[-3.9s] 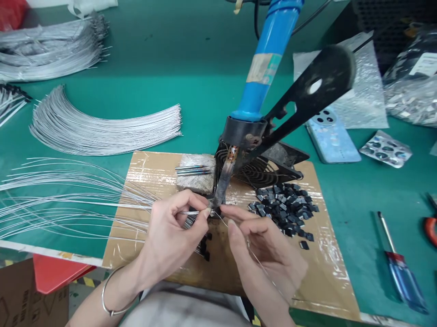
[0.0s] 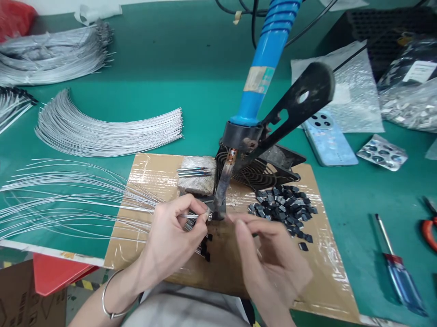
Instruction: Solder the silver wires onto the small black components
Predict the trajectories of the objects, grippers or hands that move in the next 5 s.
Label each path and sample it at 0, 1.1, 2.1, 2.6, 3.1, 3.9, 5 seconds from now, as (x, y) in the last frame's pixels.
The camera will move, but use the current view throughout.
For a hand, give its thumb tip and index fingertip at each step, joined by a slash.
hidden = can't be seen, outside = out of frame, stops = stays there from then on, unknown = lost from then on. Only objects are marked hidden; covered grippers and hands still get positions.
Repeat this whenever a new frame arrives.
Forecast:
thin solder wire: (257, 253) (324, 246) (256, 267) (253, 263) (251, 265) (249, 252) (250, 252)
silver wire pair: hidden (109, 154) (112, 211) (110, 212) (110, 200) (115, 199) (115, 217)
left hand: (205, 216)/(204, 224) (137, 143)/(140, 145) (159, 228)/(151, 240) (163, 230)/(156, 243) (209, 246)/(208, 258) (210, 230)/(203, 242) (207, 232)/(206, 241)
right hand: (242, 223)/(245, 231) (343, 235)/(308, 234) (215, 249)/(221, 264) (217, 244)/(223, 262) (218, 246)/(221, 263) (225, 236)/(216, 232) (224, 237)/(216, 241)

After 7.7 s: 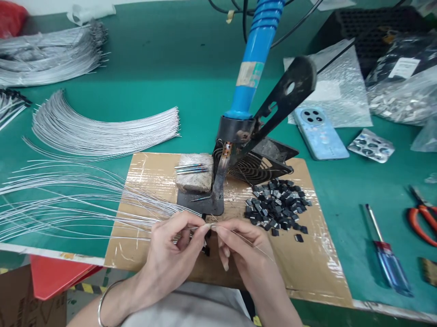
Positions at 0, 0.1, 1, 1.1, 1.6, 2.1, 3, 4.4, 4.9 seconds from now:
thin solder wire: (244, 240) (245, 240) (278, 242) (277, 242) (289, 243) (265, 238) (253, 244) (259, 245) (257, 244)
small black component: hidden hidden (248, 216) (246, 216) (250, 217) (230, 219) (214, 222) (220, 223) (215, 223)
left hand: (203, 225)/(205, 237) (203, 225)/(205, 237) (202, 220)/(204, 222) (203, 221)/(203, 223) (202, 220)/(204, 226) (201, 218)/(202, 224) (207, 221)/(207, 233) (209, 220)/(206, 227) (209, 222)/(208, 231)
right hand: (219, 228)/(213, 232) (220, 227)/(213, 230) (252, 219)/(251, 214) (249, 217)/(248, 214) (251, 218)/(255, 218) (232, 216)/(230, 215) (217, 219)/(214, 218) (223, 221)/(221, 220) (219, 220)/(218, 220)

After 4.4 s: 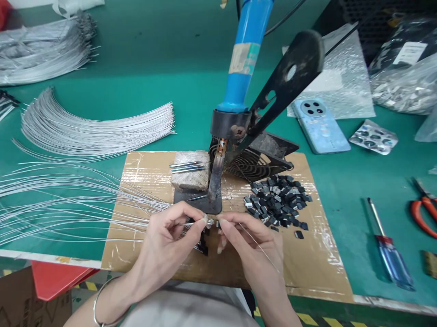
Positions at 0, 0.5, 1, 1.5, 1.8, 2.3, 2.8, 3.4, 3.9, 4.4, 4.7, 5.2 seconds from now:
thin solder wire: (258, 245) (255, 245) (255, 245) (255, 245) (255, 245) (243, 242) (246, 247) (251, 243) (252, 244) (251, 244) (252, 245) (248, 241)
silver wire pair: (111, 221) (112, 219) (113, 218) (114, 218) (113, 219) (114, 217) (111, 213) (111, 206) (110, 205) stops
small black component: (218, 223) (212, 223) (212, 224) (212, 224) (212, 224) (215, 218) (213, 211) (212, 206) stops
left hand: (206, 221)/(203, 228) (206, 222)/(205, 232) (206, 222)/(206, 232) (206, 223)/(207, 234) (205, 222)/(205, 233) (207, 217)/(205, 226) (206, 212)/(204, 219) (204, 204)/(204, 210) stops
right hand: (220, 221)/(218, 221) (216, 220)/(215, 220) (217, 221)/(215, 220) (216, 220)/(215, 221) (216, 221)/(215, 221) (246, 222)/(230, 206) (231, 224)/(236, 242) (228, 215)/(235, 233) stops

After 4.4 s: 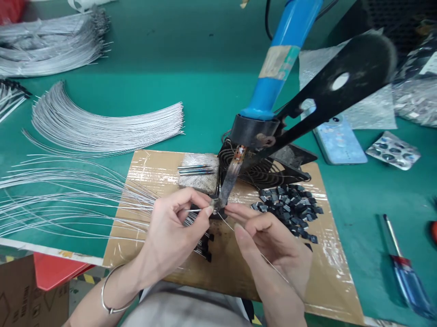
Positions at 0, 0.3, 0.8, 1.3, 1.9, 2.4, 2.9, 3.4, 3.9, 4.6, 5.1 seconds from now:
thin solder wire: (262, 255) (263, 257) (258, 252) (259, 253) (257, 253) (256, 253) (256, 253) (254, 254) (254, 254) stops

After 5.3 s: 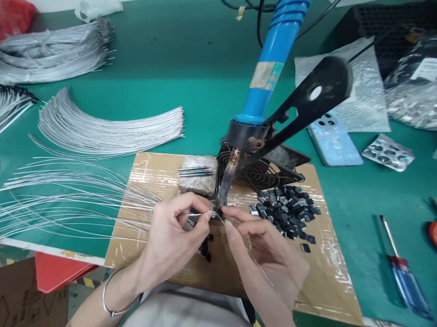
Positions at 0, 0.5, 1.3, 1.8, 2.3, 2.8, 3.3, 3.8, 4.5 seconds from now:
silver wire pair: (115, 206) (115, 206) (115, 206) (115, 206) (115, 206) (116, 206) (116, 206) (114, 206) (106, 204)
small black component: (218, 214) (218, 214) (218, 214) (219, 213) (219, 213) (218, 214) (219, 215) (218, 215) (205, 224)
left hand: (210, 214)/(210, 222) (212, 213)/(212, 222) (209, 212)/(208, 219) (210, 210)/(208, 217) (209, 211)/(207, 218) (209, 212)/(208, 219) (210, 213)/(209, 221) (211, 213)/(208, 221) (188, 214)/(193, 214)

